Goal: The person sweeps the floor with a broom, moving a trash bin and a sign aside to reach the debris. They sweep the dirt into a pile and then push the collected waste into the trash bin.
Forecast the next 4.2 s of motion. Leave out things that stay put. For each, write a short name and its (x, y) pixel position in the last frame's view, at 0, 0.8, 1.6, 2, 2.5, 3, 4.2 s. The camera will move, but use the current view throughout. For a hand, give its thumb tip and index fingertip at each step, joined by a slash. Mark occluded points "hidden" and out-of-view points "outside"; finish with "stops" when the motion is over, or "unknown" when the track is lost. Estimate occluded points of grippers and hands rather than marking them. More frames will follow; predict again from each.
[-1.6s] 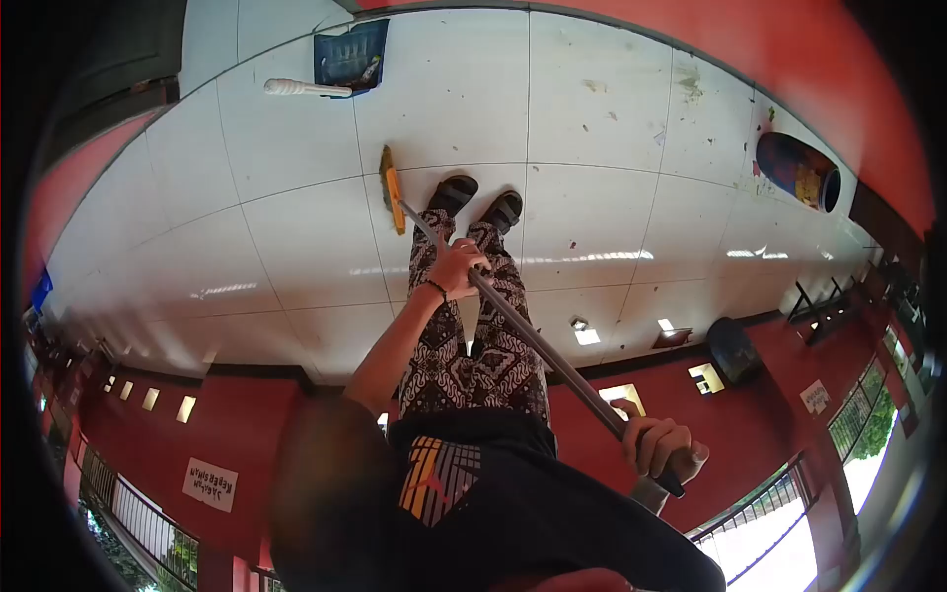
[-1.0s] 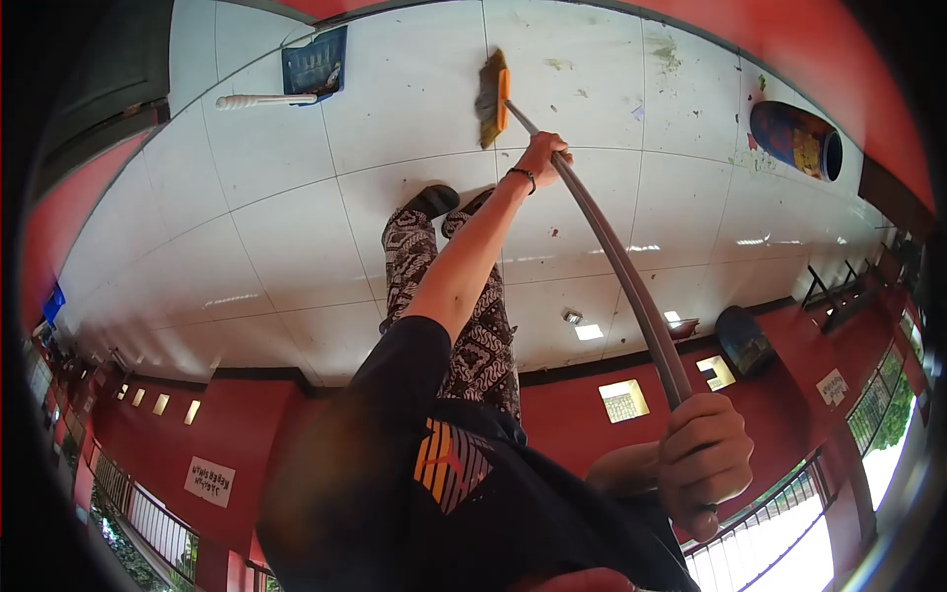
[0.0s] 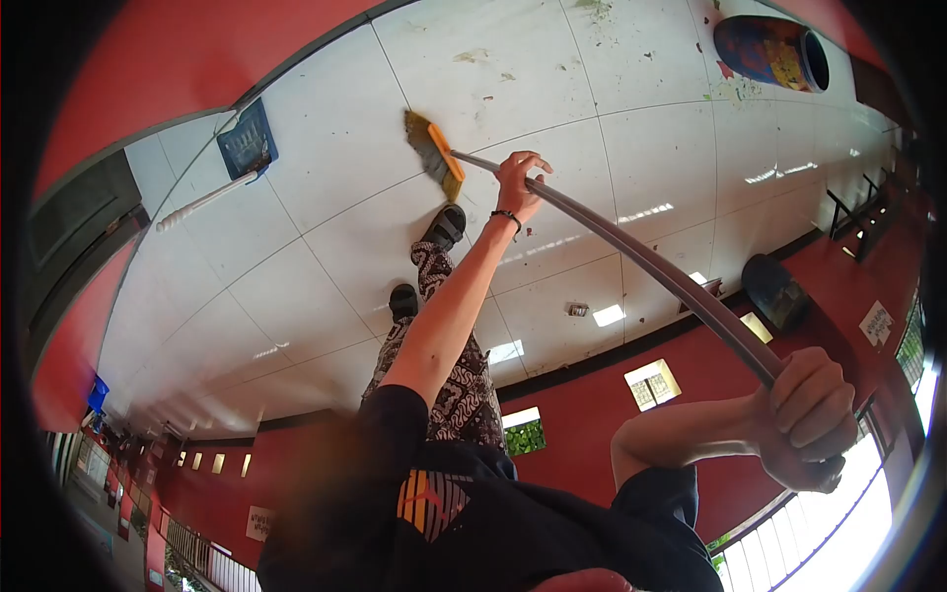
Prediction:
broom with orange head and grey handle: (553, 197) (463, 181) outside outside outside (767, 53) (767, 255)
left hand: (537, 177)/(546, 170) (408, 185)/(422, 176) (636, 5)/(648, 0) (491, 77)/(500, 58) (614, 26)/(631, 19) (701, 64)/(720, 67) (718, 235)/(731, 239)
right hand: (834, 465)/(804, 450) (790, 198)/(762, 228) unknown

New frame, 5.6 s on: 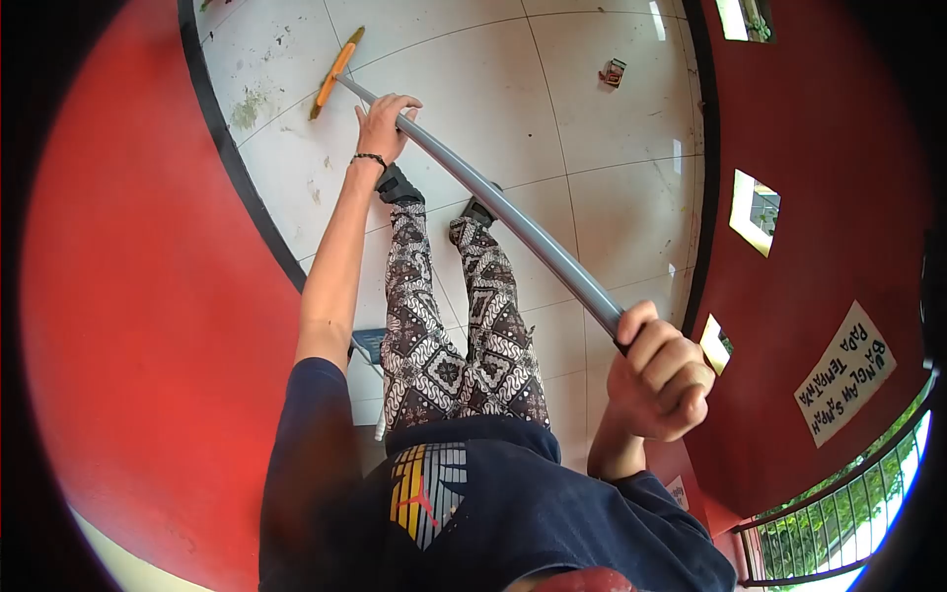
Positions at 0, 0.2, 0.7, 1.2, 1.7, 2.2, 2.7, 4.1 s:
broom with orange head and grey handle: (420, 138) (599, 248) (616, 233) (410, 78) (827, 285) (784, 248) (802, 347) (757, 367)
left hand: (414, 111)/(417, 107) (589, 224)/(592, 218) (592, 222)/(595, 222) (376, 79)/(381, 80) (767, 239)/(771, 240) (691, 167)/(692, 166) (738, 272)/(740, 273) (712, 304)/(712, 305)
right hand: (702, 395)/(662, 399) (813, 542)/(784, 539) outside/(731, 572) (737, 281)/(687, 312) (846, 525)/(830, 514) (837, 444)/(829, 438) (801, 499)/(786, 490) (748, 495)/(738, 495)

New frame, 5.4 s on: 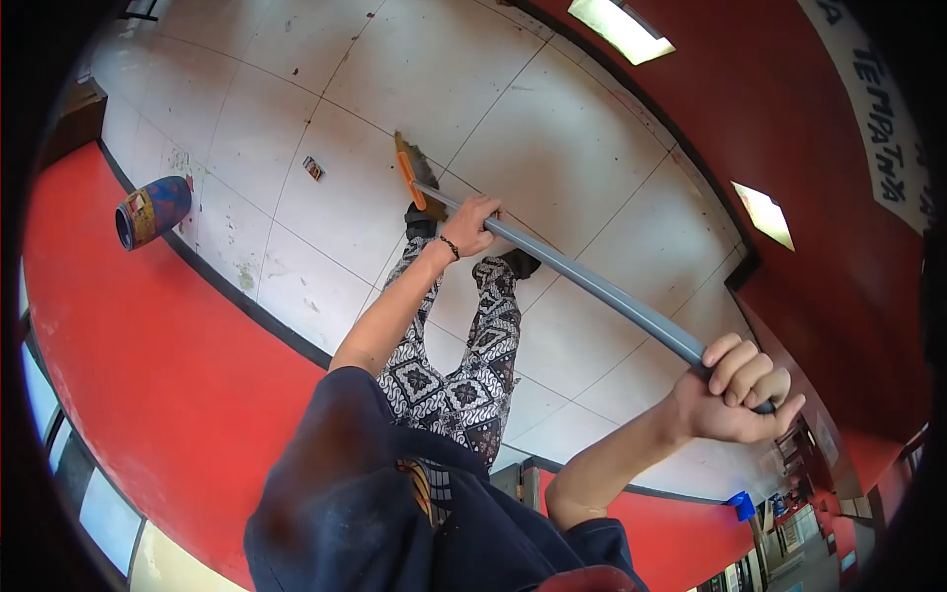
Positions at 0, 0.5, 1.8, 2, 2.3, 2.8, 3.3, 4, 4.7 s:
broom with orange head and grey handle: (509, 234) (248, 210) (269, 38) (196, 81) (204, 115) outside outside (156, 34) (179, 3)
left hand: (496, 228)/(497, 221) (279, 209)/(281, 197) (399, 56)/(399, 42) (299, 75)/(295, 65) (245, 124)/(245, 112) (351, 0)/outside (533, 13)/(537, 13) (253, 12)/(254, 10) outside
right hand: (802, 403)/(749, 407) (293, 202)/(287, 247) unknown

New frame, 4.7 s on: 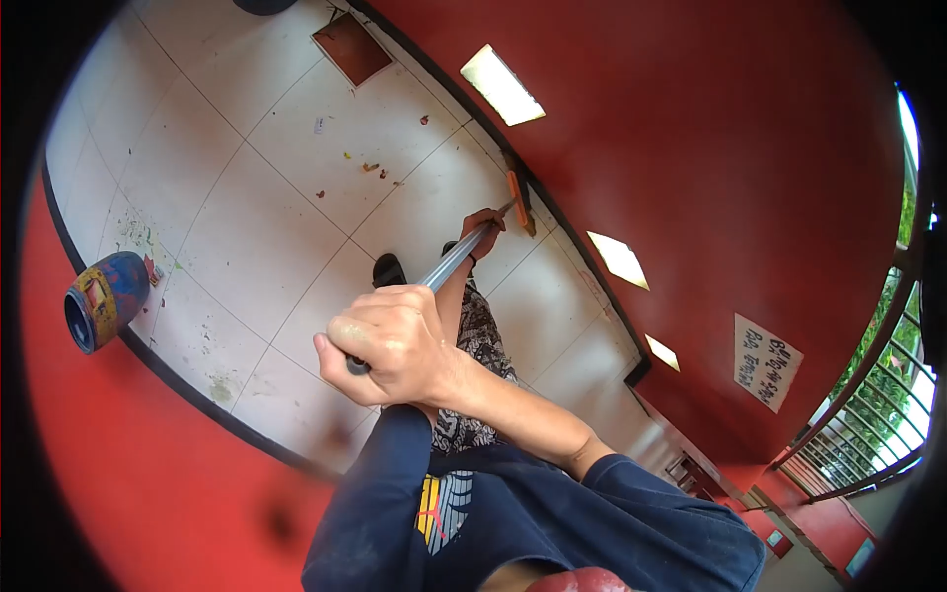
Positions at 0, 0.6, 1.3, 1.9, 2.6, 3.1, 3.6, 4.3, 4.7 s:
broom with orange head and grey handle: (466, 247) (419, 286) (534, 225) (235, 180) (167, 178) (227, 190) (84, 229) (253, 429) (149, 457)
left hand: (504, 228)/(505, 226) (406, 256)/(407, 254) (485, 191)/(493, 188) (306, 167)/(302, 166) (271, 172)/(266, 165) (306, 177)/(287, 179) (152, 182)/(137, 183) (300, 380)/(289, 383) (152, 393)/(151, 397)
right hand: (331, 335)/(371, 352) (466, 548)/(518, 519) (637, 572)/(678, 530) (66, 343)/(101, 344) unknown

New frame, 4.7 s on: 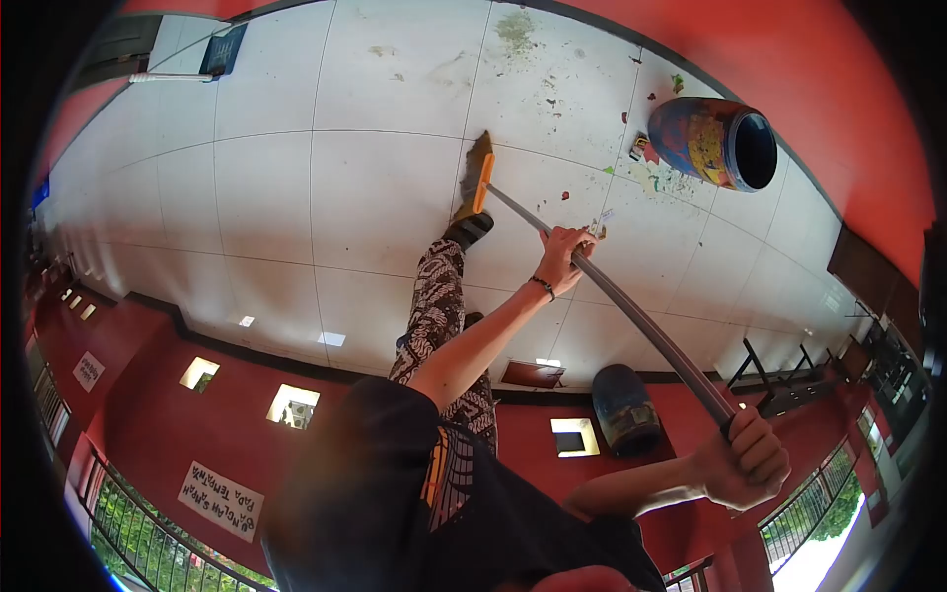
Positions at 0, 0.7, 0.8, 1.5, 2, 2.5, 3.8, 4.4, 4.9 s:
broom with orange head and grey handle: (592, 272) (489, 83) (532, 90) (687, 223) (506, 152) (679, 271) (644, 83) (647, 83) (697, 247)
left hand: (589, 250)/(592, 244) (465, 82)/(468, 76) (513, 89)/(517, 82) (667, 213)/(676, 214) (452, 121)/(450, 111) (663, 249)/(641, 246) (637, 109)/(623, 106) (616, 96)/(610, 90) (673, 248)/(666, 238)
right hand: (783, 467)/(750, 479) (668, 131)/(656, 154) (709, 173)/(696, 193) (780, 414)/(761, 426) (649, 238)/(632, 256) (792, 463)/(768, 469) (864, 241)/(849, 272) (811, 221)/(794, 238) (781, 421)/(763, 437)

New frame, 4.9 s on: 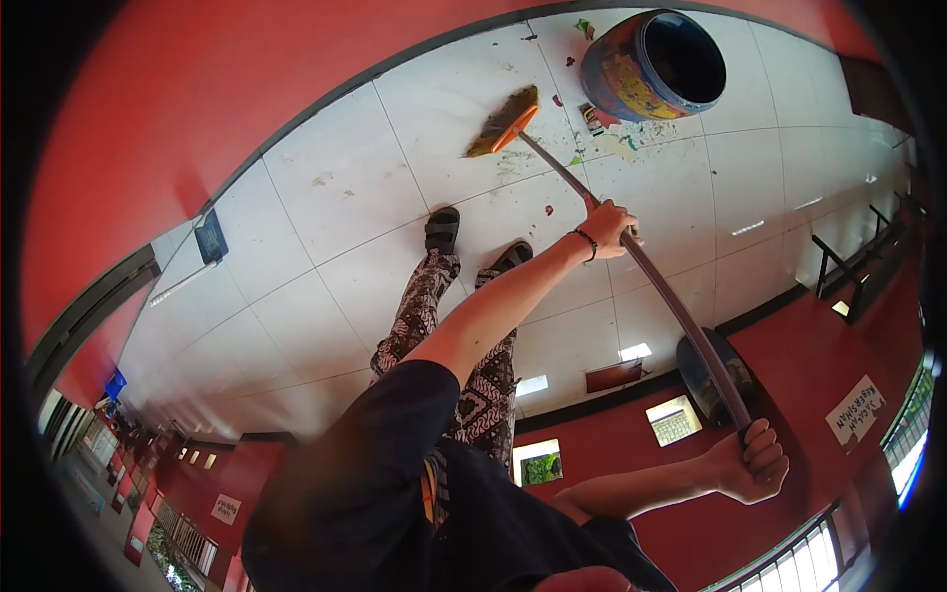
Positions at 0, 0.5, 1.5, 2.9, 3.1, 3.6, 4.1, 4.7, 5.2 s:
broom with orange head and grey handle: (639, 256) (582, 177) (619, 304) (732, 316) (664, 265) (752, 275) (763, 325) (696, 510) (792, 333)
left hand: (638, 246)/(628, 238) (558, 149)/(558, 143) (605, 270)/(607, 263) (680, 331)/(673, 325) (618, 291)/(618, 283) (689, 269)/(692, 271) (698, 255)/(699, 262) (648, 452)/(649, 458) (715, 313)/(715, 313)
right hand: (780, 454)/(758, 474) (735, 354)/(715, 367) (740, 498)/(722, 502) unknown

